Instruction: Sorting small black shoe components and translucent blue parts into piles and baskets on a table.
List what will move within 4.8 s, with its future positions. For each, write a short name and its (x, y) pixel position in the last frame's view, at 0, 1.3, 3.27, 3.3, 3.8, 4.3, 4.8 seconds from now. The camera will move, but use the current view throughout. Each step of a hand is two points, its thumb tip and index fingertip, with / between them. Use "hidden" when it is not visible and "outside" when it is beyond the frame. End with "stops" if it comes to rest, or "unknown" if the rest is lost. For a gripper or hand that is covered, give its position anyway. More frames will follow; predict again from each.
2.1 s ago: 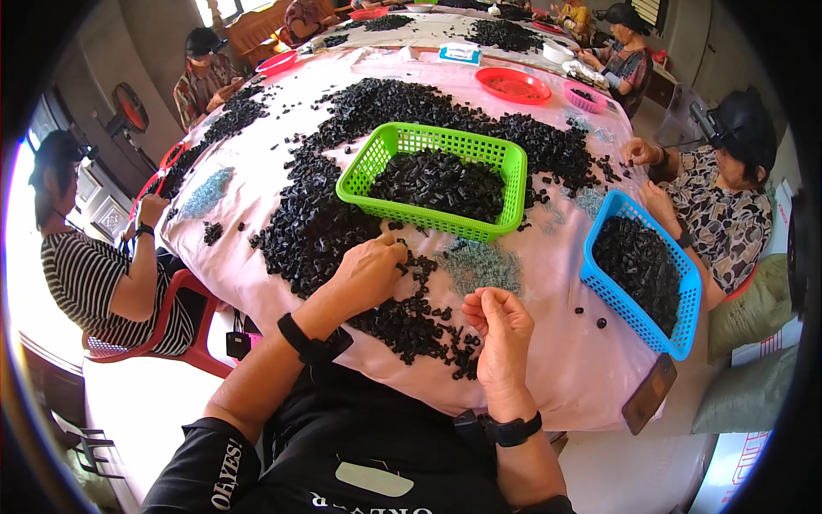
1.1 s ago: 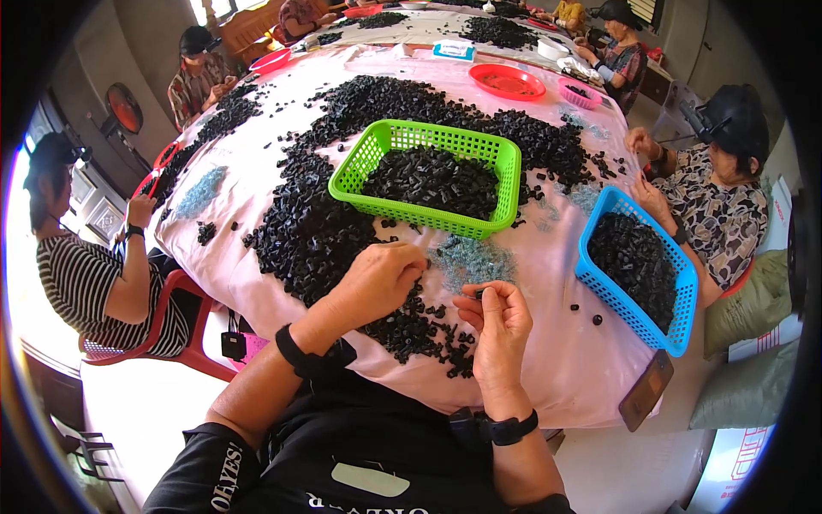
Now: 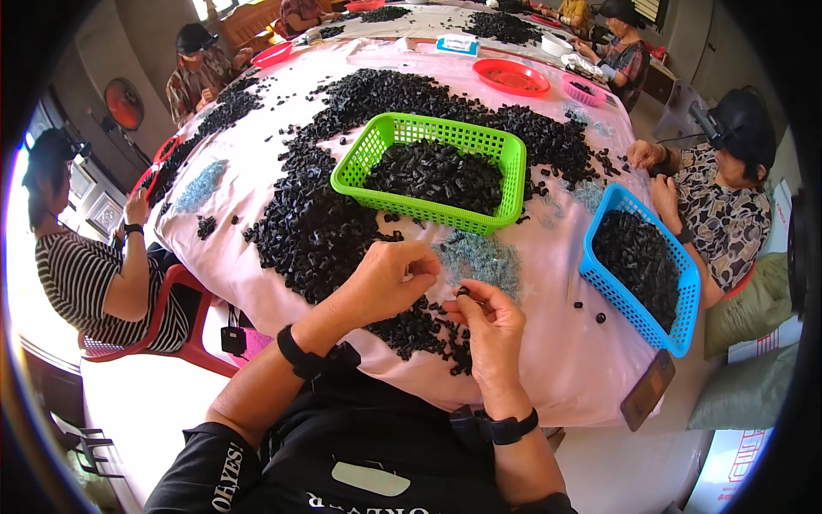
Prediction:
small black plastic component: (462, 292) (490, 282) (484, 284) (485, 284) (483, 284) stops
left hand: (425, 278)/(425, 272) (435, 275)/(438, 270) (426, 306)/(436, 297) (427, 306)/(437, 297) (434, 287)/(443, 283) (440, 299)/(449, 294) (443, 274)/(449, 264)
right hand: (460, 296)/(460, 283) (487, 287)/(488, 274) (481, 288)/(483, 277) (481, 288)/(483, 277) (480, 287)/(481, 276) stops

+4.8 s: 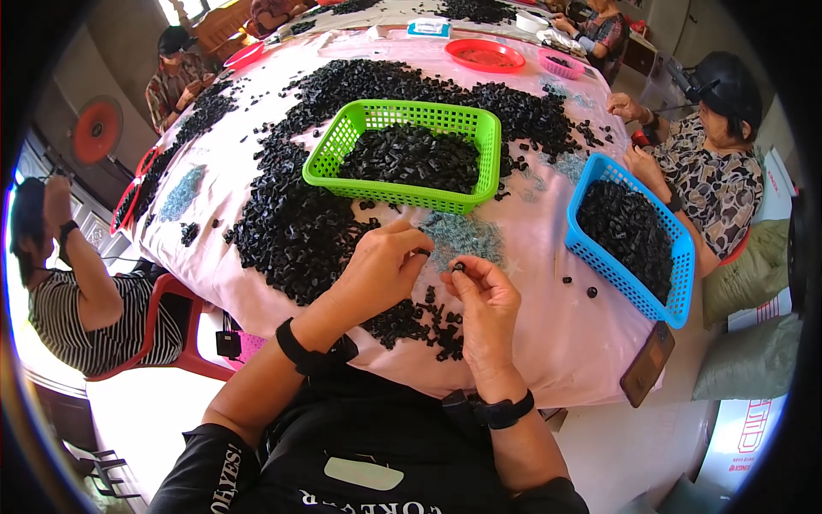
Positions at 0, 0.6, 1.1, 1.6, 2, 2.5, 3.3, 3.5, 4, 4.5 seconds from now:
small black plastic component: (459, 267) (444, 273) (442, 276) (446, 280) (444, 274) (443, 281) (439, 278) (436, 274) (427, 263) hidden
small black plastic insert: (421, 252) (440, 259) (444, 264) hidden hidden hidden hidden hidden hidden hidden
left hand: (422, 257)/(428, 246) (435, 265)/(437, 254) (436, 265)/(441, 255) (446, 295)/(453, 263) (443, 288)/(444, 259) (440, 295)/(446, 264) (434, 291)/(437, 262) (435, 297)/(440, 271) (426, 277)/(409, 267) (391, 247)/(398, 242)
right hand: (456, 271)/(457, 260) (442, 278)/(440, 264) (447, 270)/(440, 263) (450, 270)/(442, 270) (452, 267)/(438, 269) (448, 268)/(438, 273) (444, 272)/(431, 279) (445, 271)/(432, 283) (462, 264)/(447, 267) (479, 262)/(466, 258)

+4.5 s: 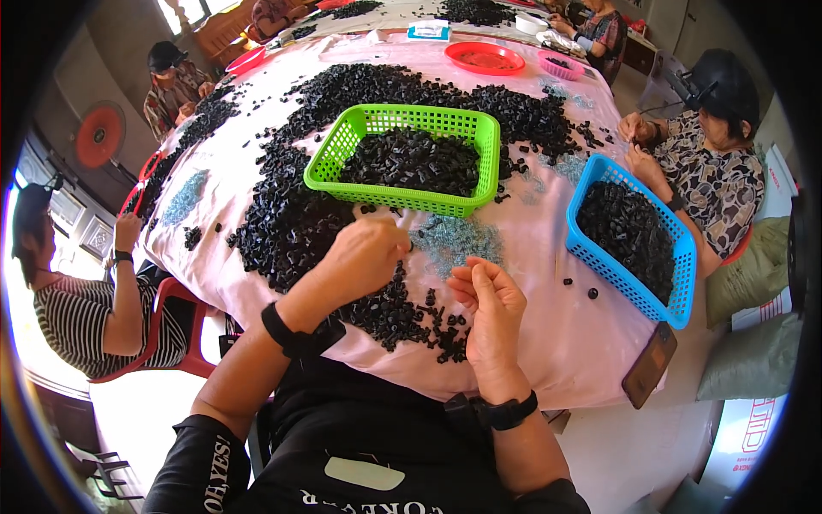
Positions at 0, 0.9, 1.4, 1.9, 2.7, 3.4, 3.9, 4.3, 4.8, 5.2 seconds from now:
left hand: (392, 250)/(399, 245) (366, 252)/(371, 251) (331, 245)/(340, 236) (296, 275)/(288, 245) (327, 255)/(319, 223) (326, 261)/(316, 230) (341, 250)/(337, 226) (358, 254)/(359, 241) (369, 258)/(370, 245) (427, 282)/(433, 269)

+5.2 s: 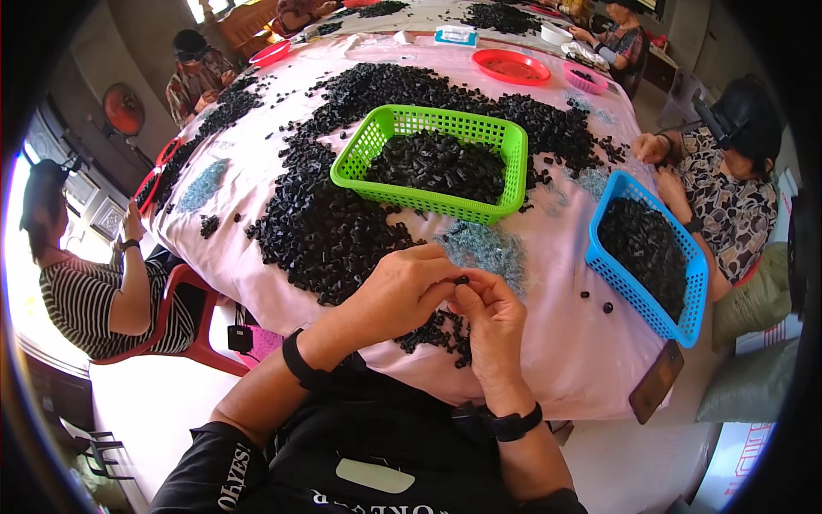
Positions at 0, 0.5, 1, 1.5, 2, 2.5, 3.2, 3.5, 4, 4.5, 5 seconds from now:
small black plastic component: (461, 280) (484, 274) (467, 281) (458, 285) (466, 282) (477, 277) (472, 279) (469, 279) (465, 282) stops
left hand: (450, 287)/(457, 275) (408, 272)/(407, 267) (408, 272)/(410, 267) (451, 279)/(453, 270) (455, 279)/(459, 274) (415, 273)/(416, 270) (404, 275)/(409, 269) (408, 267)/(416, 260) (455, 278)/(464, 267) (454, 277)/(463, 266) (458, 285)/(468, 271)
right hand: (460, 285)/(461, 272) (482, 277)/(482, 274) (464, 285)/(464, 274) (453, 291)/(451, 279) (460, 286)/(458, 278) (474, 281)/(472, 274) (470, 283)/(468, 275) (467, 284)/(465, 276) (458, 289)/(454, 278) (462, 285)/(455, 278) (470, 283)/(461, 275)

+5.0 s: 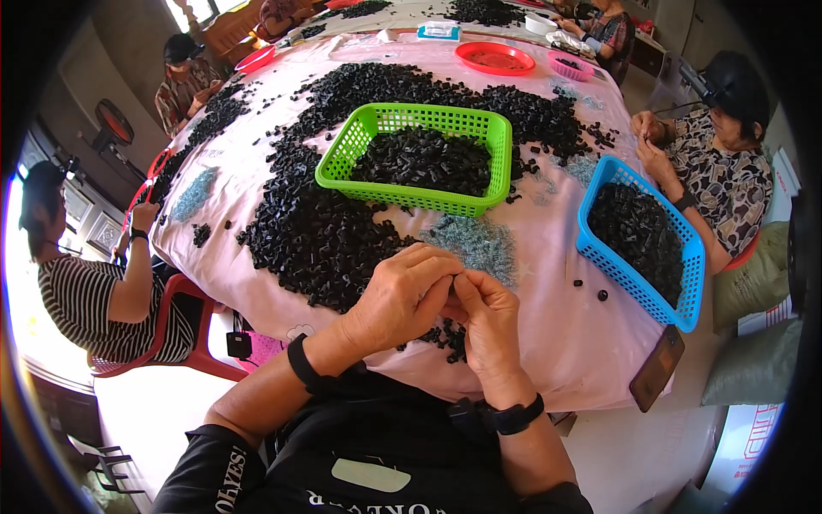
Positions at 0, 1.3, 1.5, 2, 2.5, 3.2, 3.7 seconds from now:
left hand: (445, 279)/(454, 264) (447, 301)/(453, 274) (437, 288)/(439, 272) (393, 242)/(394, 240) (415, 252)/(418, 242) (413, 248)/(412, 244) (414, 237)/(414, 232)
right hand: (458, 276)/(448, 269) (455, 275)/(443, 285) (462, 272)/(446, 280) (469, 268)/(456, 270) unknown

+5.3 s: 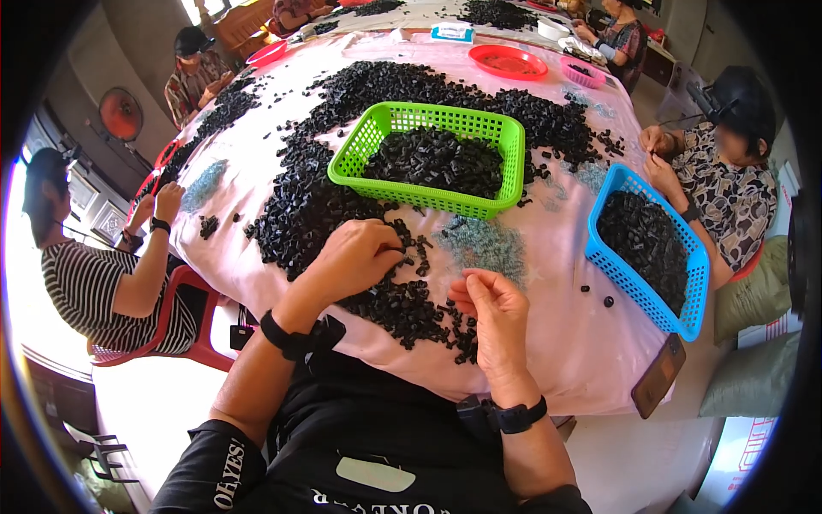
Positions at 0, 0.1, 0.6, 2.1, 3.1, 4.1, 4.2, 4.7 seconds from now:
small black plastic component: hidden (439, 275) (473, 276) (460, 281) stops
left hand: (395, 260)/(392, 251) (427, 272)/(428, 265) (426, 245)/(424, 243) (405, 253)/(404, 250) (417, 254)/(417, 251) (454, 268)/(457, 257) (462, 275)/(468, 262) (450, 277)/(475, 254)
right hand: (472, 276)/(465, 273) (458, 282)/(460, 269) (462, 282)/(464, 270) (453, 287)/(455, 277) stops

